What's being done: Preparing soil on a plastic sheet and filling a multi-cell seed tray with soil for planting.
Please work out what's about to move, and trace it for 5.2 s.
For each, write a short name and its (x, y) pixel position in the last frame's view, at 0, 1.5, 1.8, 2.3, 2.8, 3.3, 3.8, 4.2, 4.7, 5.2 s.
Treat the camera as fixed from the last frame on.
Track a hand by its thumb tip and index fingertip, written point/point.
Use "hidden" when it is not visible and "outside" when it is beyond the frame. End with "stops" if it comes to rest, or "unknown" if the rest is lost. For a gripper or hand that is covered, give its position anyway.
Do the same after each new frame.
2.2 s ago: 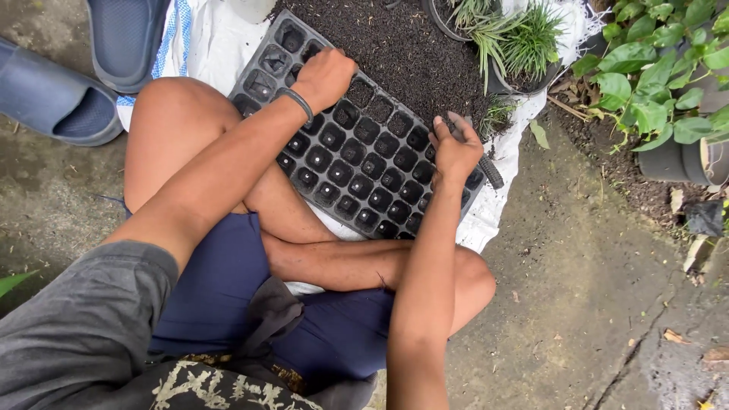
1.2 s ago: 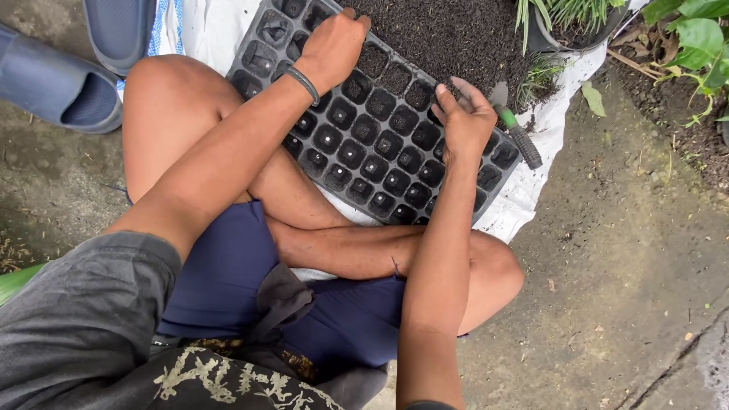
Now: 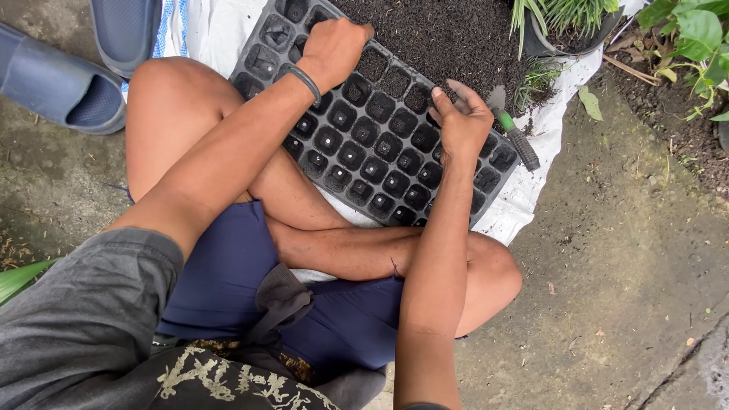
handful of dark potting soil: (454, 99) (446, 107) (437, 111) (438, 114) hidden hidden hidden hidden hidden hidden
left hand: (348, 44)/(355, 39) (389, 112)/(411, 97) (401, 144)/(407, 107) (400, 136)/(410, 105) (376, 107)/(380, 95) (380, 97)/(375, 95) (386, 98)/(384, 91) (385, 96)/(377, 97) (384, 31)/outside (378, 9)/(382, 4)
right hand: (439, 92)/(450, 82) (441, 110)/(443, 95) (434, 118)/(438, 106) (448, 129)/(442, 107) (435, 127)/(419, 103) (421, 123)/(416, 112) (426, 111)/(423, 94) (444, 75)/(483, 62) (458, 75)/(466, 55) (469, 70)/(481, 57)

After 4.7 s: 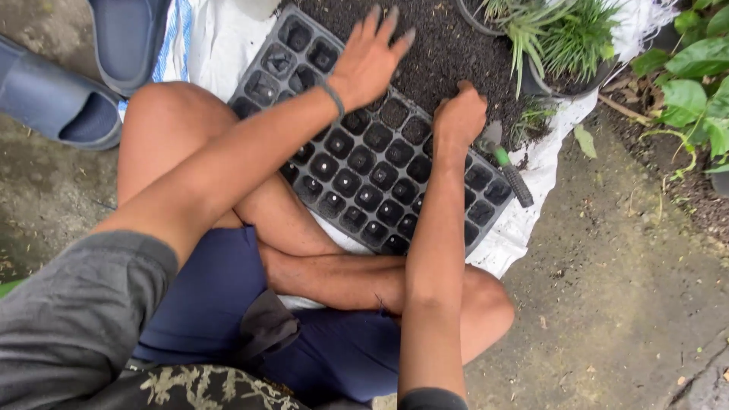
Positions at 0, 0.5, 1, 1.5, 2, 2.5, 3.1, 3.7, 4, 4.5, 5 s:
handful of dark potting soil: hidden (477, 97) (498, 104) (482, 107) (457, 123) (450, 118) (449, 118) (453, 119) (449, 118) (437, 116) (373, 86)
left hand: (384, 59)/(408, 30) (379, 38)/(383, 33) (341, 32)/(359, 21) (321, 47)/(328, 47) (324, 45)/(321, 47) (325, 42)/(322, 45) (324, 46)/(320, 49) (361, 108)/(336, 91) (367, 130)/(358, 80) (358, 118)/(348, 72) (315, 89)/(325, 57)
right hand: (454, 104)/(463, 84) (465, 100)/(477, 87) (482, 97)/(493, 86) (465, 101)/(476, 90) (440, 120)/(453, 107) (435, 112)/(446, 101) (436, 115)/(448, 104) (438, 114)/(452, 103) (433, 114)/(446, 103) (422, 113)/(435, 101) (362, 93)/(368, 73)

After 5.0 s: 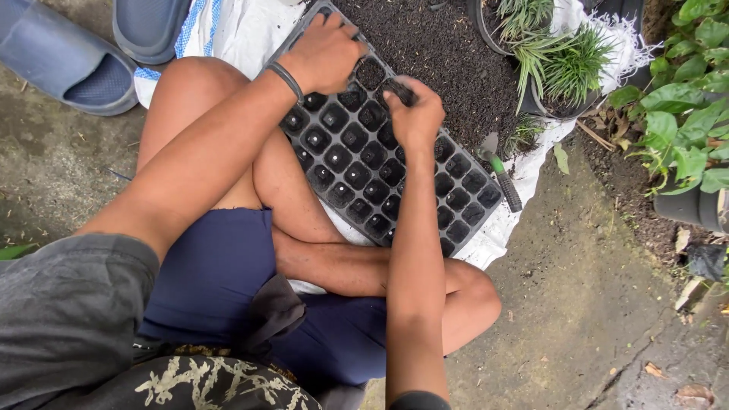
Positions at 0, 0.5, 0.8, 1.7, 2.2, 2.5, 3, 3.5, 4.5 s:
handful of dark potting soil: (400, 92) (360, 68) (366, 68) (372, 55) (313, 9) (374, 17) (388, 28) (315, 7) hidden
left hand: (339, 84)/(354, 54) (320, 79)/(331, 62) (331, 92)/(347, 55) (297, 64)/(311, 36) (275, 45)/(285, 44) (282, 48)/(292, 39) (280, 33)/(290, 28) (280, 46)/(290, 36) (290, 53)/(308, 25)
right hand: (389, 97)/(397, 80) (362, 77)/(357, 55) (358, 73)/(363, 54) (361, 54)/(362, 42) (315, 23)/outside (364, 28)/(371, 4) (385, 36)/(385, 22) (322, 24)/outside (344, 59)/(327, 16)

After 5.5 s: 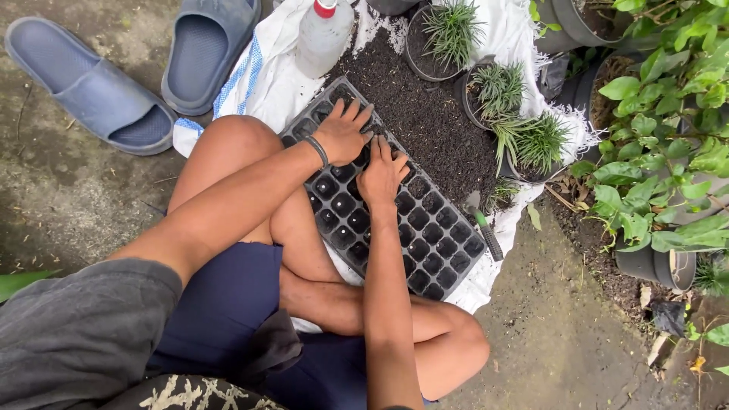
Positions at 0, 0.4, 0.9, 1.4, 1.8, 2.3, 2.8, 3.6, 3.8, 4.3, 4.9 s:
left hand: (355, 142)/(362, 134) (354, 139)/(363, 134) (345, 137)/(354, 123) (363, 143)/(366, 135) (370, 157)/(377, 148) (366, 159)/(380, 151) (368, 156)/(374, 150) (372, 153)/(382, 145) (371, 157)/(380, 147) (373, 157)/(369, 153) (376, 161)/(376, 158)
right hand: (375, 168)/(375, 137) (376, 165)/(375, 137) (370, 168)/(375, 136) (432, 209)/(430, 189) (415, 218)/(415, 185) (401, 206)/(403, 185) (400, 204)/(402, 179) (404, 202)/(406, 175) (399, 199)/(404, 168) (390, 202)/(394, 171) (390, 202)/(394, 169)

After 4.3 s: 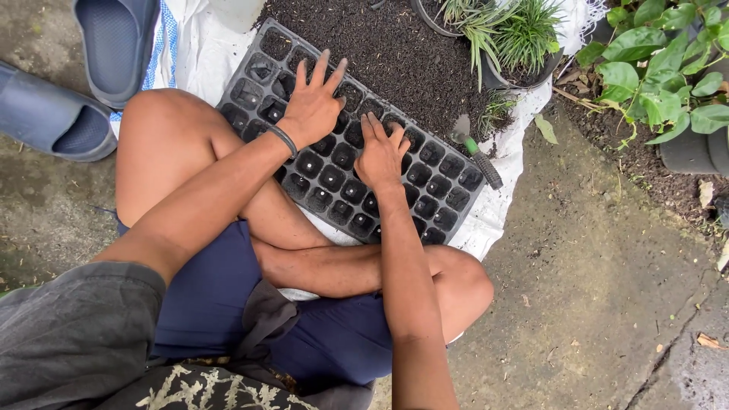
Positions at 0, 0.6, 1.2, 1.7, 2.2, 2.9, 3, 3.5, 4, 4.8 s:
left hand: (338, 108)/(334, 105) (342, 110)/(344, 107) (342, 106)/(354, 94) (340, 103)/(334, 100) (341, 106)/(338, 105) (341, 117)/(358, 109) (347, 118)/(356, 110) (355, 120)/(357, 113) (350, 120)/(360, 116) (371, 112)/(365, 90)
right hand: (372, 153)/(366, 116) (370, 152)/(365, 114) (370, 152)/(364, 114) (374, 150)/(371, 114) (373, 150)/(365, 115) (376, 153)/(374, 114) (375, 153)/(374, 113) (373, 151)/(370, 120) (398, 143)/(398, 115) (424, 128)/(433, 134)

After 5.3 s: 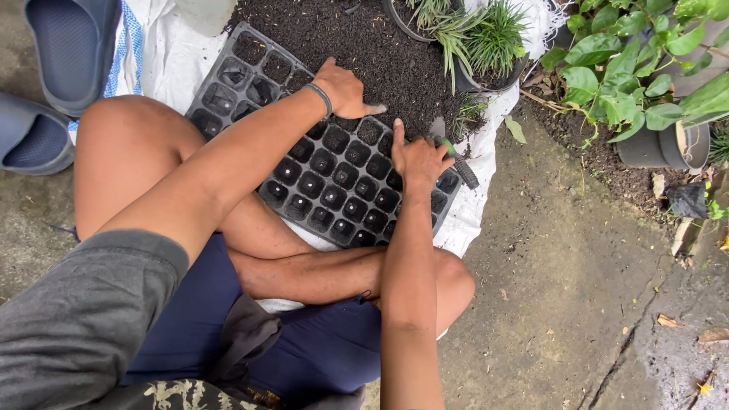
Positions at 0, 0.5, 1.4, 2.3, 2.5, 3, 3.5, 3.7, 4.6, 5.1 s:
handful of dark potting soil: hidden hidden hidden hidden hidden hidden (444, 90) (442, 96) (418, 90) (420, 101)
left hand: (382, 110)/(341, 107) (386, 109)/(342, 107) (383, 98)/(372, 94) (375, 102)/(363, 29) (365, 78)/(337, 2) (349, 72)/(367, 19) (347, 49)/(359, 38) (359, 50)/(372, 27) (377, 23)/(378, 45) (381, 31)/(380, 28)
right hand: (398, 122)/(411, 153) (389, 125)/(403, 139) (411, 129)/(411, 104) (389, 118)/(422, 99) (397, 105)/(431, 85) (406, 86)/(404, 60) (428, 89)/(433, 79) (438, 85)/(441, 78) (432, 77)/(429, 79) (429, 89)/(426, 82)

